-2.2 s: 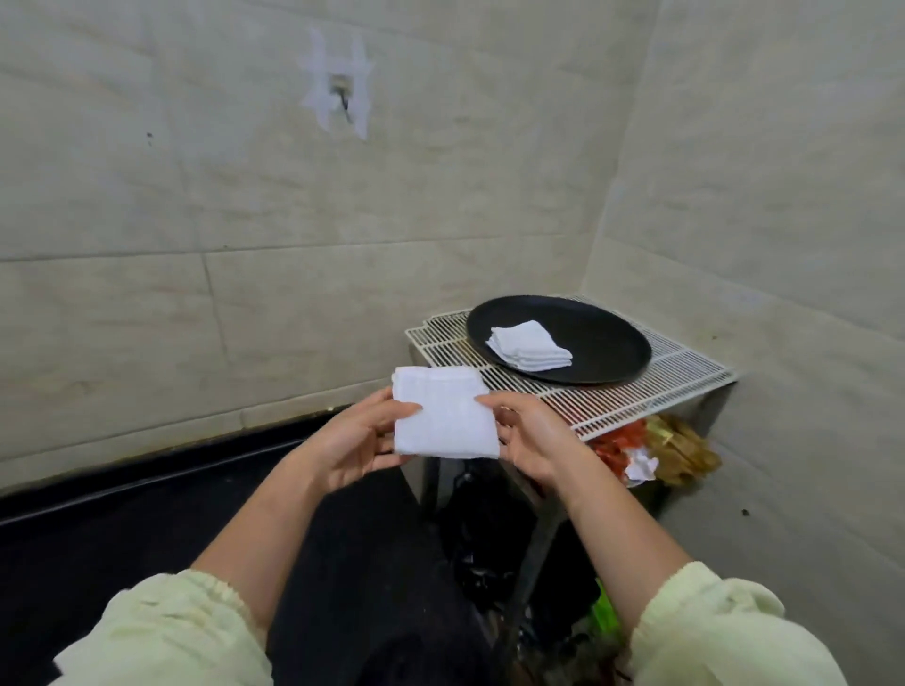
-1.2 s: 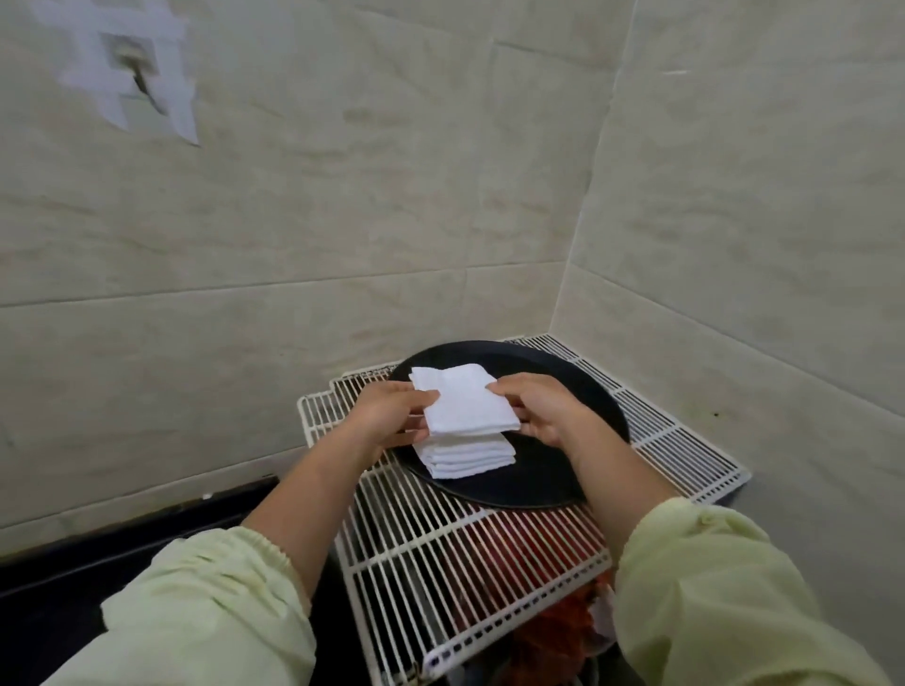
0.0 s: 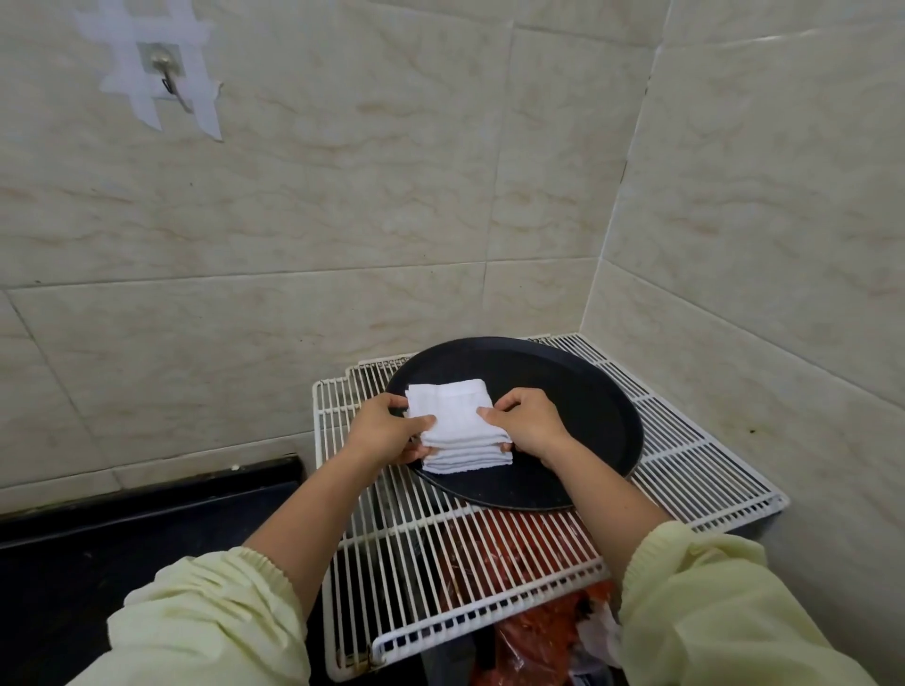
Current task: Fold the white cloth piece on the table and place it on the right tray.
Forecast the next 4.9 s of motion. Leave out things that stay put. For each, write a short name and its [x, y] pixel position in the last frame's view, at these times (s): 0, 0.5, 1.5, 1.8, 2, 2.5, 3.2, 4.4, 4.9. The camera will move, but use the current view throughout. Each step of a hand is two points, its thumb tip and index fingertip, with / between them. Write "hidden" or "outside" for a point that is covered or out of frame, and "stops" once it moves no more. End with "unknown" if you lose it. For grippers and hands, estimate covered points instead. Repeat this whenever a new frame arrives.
left hand: [434, 420]/[412, 406] [370, 394]/[354, 375] outside outside outside outside outside outside outside
right hand: [482, 408]/[490, 412] [430, 393]/[438, 381] outside outside outside outside outside outside outside

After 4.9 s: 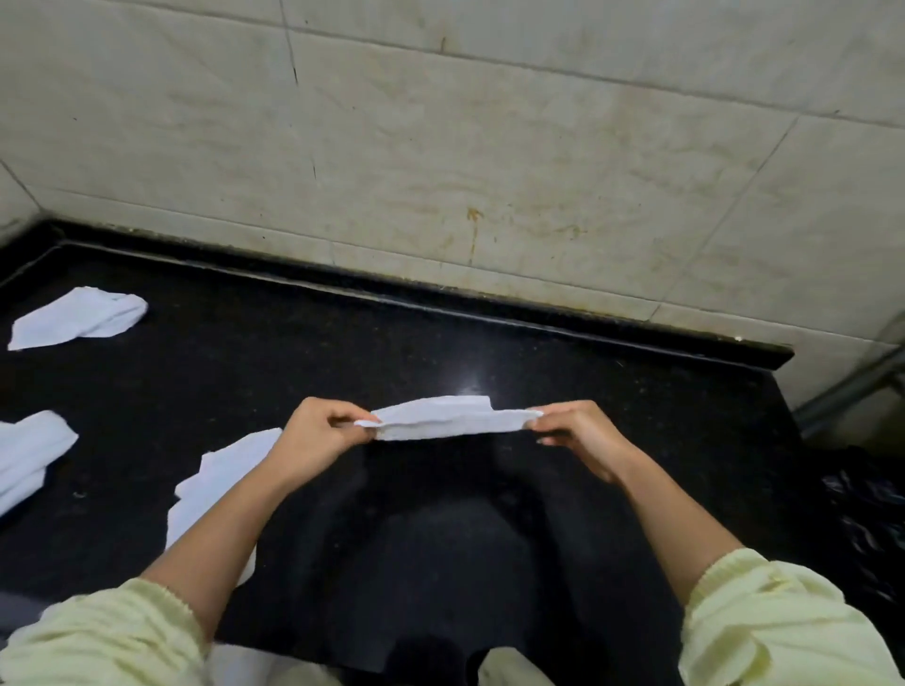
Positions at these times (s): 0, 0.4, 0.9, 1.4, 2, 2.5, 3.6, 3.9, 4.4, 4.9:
white cloth: [445, 419] [437, 492] [430, 476] [429, 472] [428, 472] [427, 472] [410, 471] [391, 474] [388, 469] [392, 476]
left hand: [373, 437]/[384, 429] [370, 532]/[365, 541] [364, 464]/[361, 480] [363, 455]/[353, 466] [393, 496]/[361, 502] [373, 499]/[355, 497] [361, 493]/[347, 480] [361, 494]/[347, 480] [360, 495]/[345, 482] [355, 473]/[339, 480]
right hand: [528, 429]/[519, 421] [522, 514]/[524, 521] [493, 441]/[495, 450] [491, 436]/[497, 445] [471, 483]/[483, 500] [487, 479]/[509, 462] [449, 445]/[454, 442] [392, 459]/[398, 451] [365, 482]/[367, 473] [430, 452]/[425, 453]

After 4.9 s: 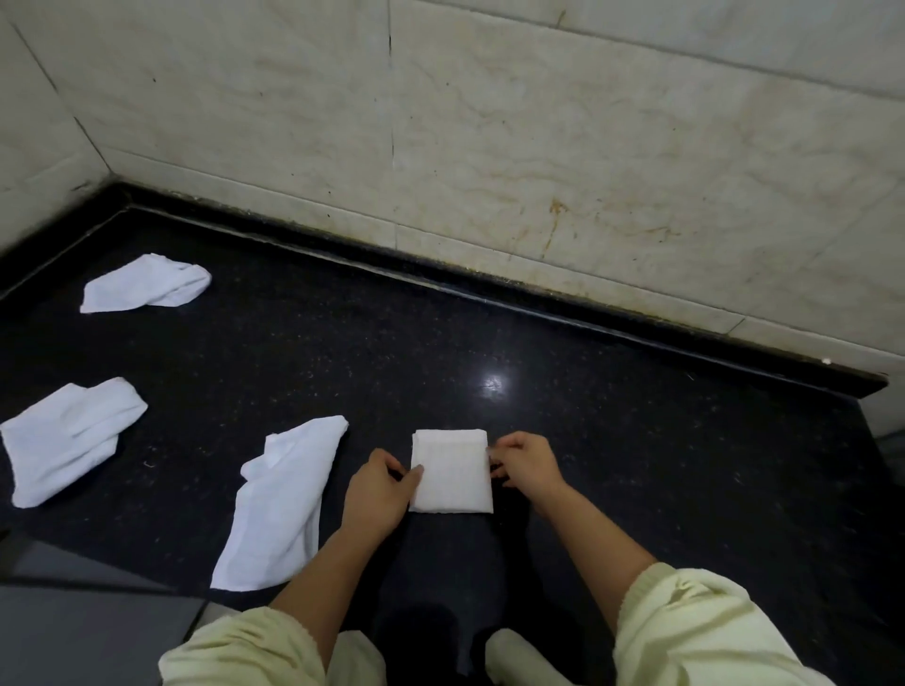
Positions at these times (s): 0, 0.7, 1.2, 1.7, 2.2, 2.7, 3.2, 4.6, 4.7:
white cloth: [451, 471] [456, 471] [496, 462] [668, 501] outside outside outside outside outside
left hand: [418, 466]/[401, 470] [431, 487]/[416, 485] [466, 478]/[479, 445] [636, 489]/[643, 471] outside outside outside outside outside
right hand: [494, 452]/[490, 452] [479, 470]/[483, 469] [525, 470]/[512, 458] [711, 525]/[694, 490] outside outside outside outside outside

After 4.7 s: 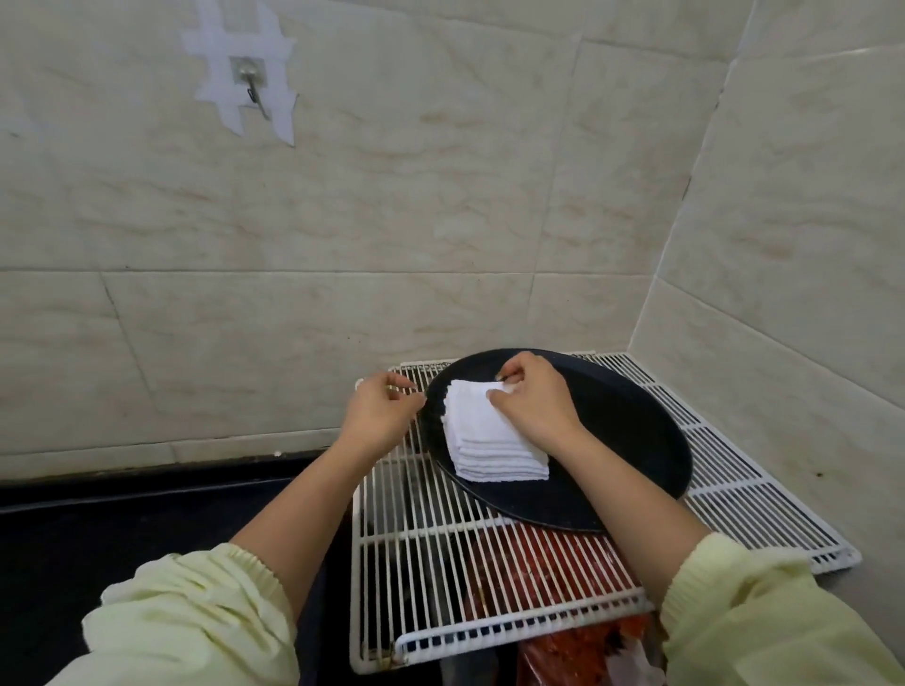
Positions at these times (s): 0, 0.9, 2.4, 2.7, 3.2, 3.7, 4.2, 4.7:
left hand: [420, 392]/[412, 386] outside outside outside outside outside outside outside
right hand: [491, 392]/[499, 376] outside outside outside outside outside outside outside

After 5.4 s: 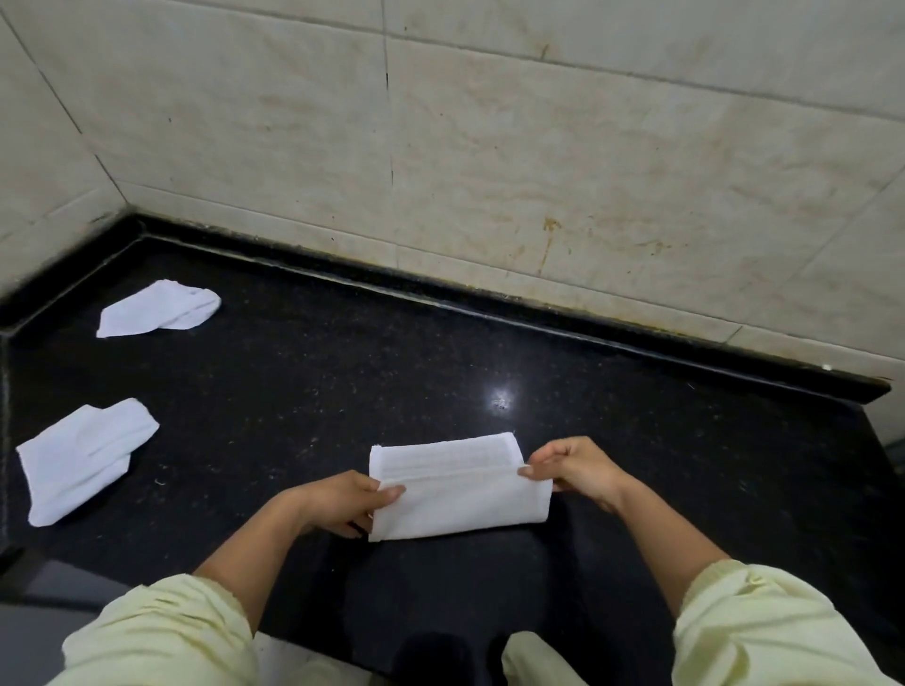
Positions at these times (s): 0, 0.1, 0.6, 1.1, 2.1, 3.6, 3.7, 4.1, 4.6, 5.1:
white cloth: [457, 488] [454, 488] [449, 477] [449, 476] [449, 480] [403, 477] [404, 478] [404, 487] stops
left hand: [405, 486]/[400, 510] [398, 478]/[398, 499] [385, 450]/[364, 475] [391, 452]/[369, 459] [375, 508]/[361, 509] [373, 511]/[362, 503] [367, 510]/[361, 502] [381, 504]/[361, 498] [374, 518]/[358, 494] [376, 521]/[360, 495]
right hand: [522, 474]/[526, 470] [521, 467]/[521, 458] [506, 438]/[513, 431] [515, 437]/[522, 431] [523, 495]/[535, 491] [376, 497]/[382, 482] [377, 501]/[378, 489] [449, 477]/[448, 475] [442, 531]/[450, 509] [458, 531]/[458, 529]

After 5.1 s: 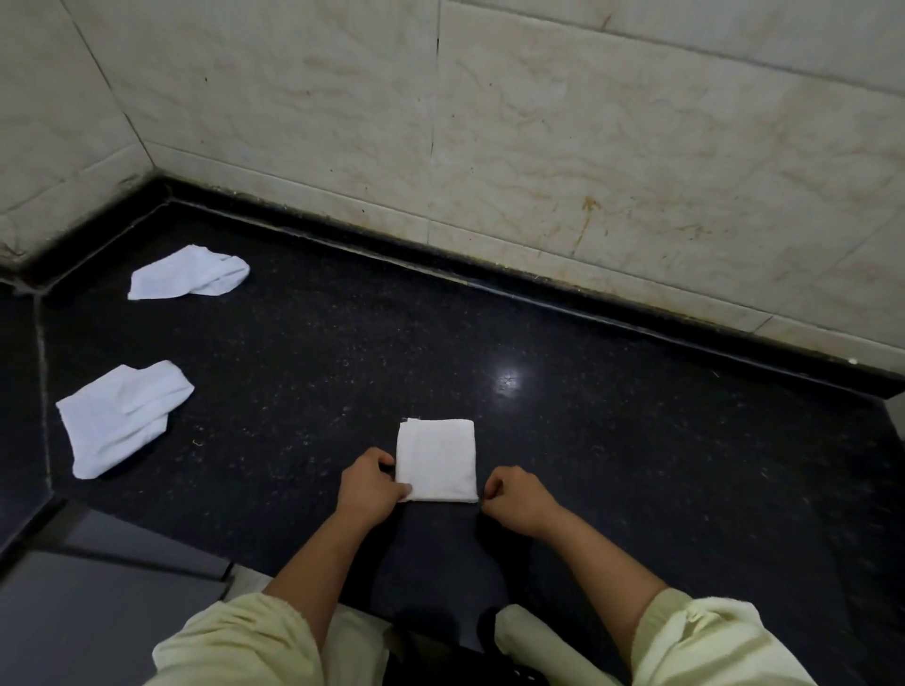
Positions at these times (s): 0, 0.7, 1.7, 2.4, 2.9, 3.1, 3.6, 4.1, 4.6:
white cloth: [437, 460] [438, 461] [651, 481] outside outside outside outside outside outside
left hand: [409, 488]/[392, 463] [410, 466]/[394, 476] [621, 473]/[629, 447] outside outside outside outside outside outside
right hand: [488, 501]/[488, 499] [461, 466]/[475, 465] [689, 494]/[662, 472] outside outside outside outside outside outside

